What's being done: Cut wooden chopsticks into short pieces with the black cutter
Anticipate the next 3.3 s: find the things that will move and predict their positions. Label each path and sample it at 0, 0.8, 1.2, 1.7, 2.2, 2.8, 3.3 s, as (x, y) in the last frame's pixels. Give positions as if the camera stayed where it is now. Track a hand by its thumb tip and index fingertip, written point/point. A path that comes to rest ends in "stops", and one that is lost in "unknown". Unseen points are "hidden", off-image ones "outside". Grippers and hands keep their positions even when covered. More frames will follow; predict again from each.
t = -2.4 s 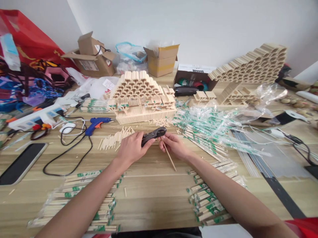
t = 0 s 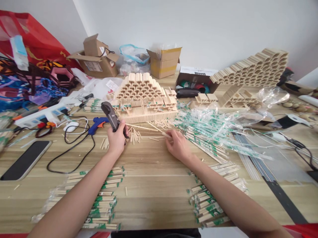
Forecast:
black cutter: (112, 118) (118, 117) (118, 117) (120, 118) (130, 122) (152, 134) (154, 135)
long wooden chopstick: (142, 128) (145, 128) (145, 128) (146, 131) (151, 127) (156, 121) (155, 120)
left hand: (125, 120)/(124, 125) (130, 121)/(128, 125) (131, 121)/(128, 124) (132, 122)/(130, 126) (136, 126)/(136, 129) (146, 139)/(148, 133) (147, 141)/(148, 138)

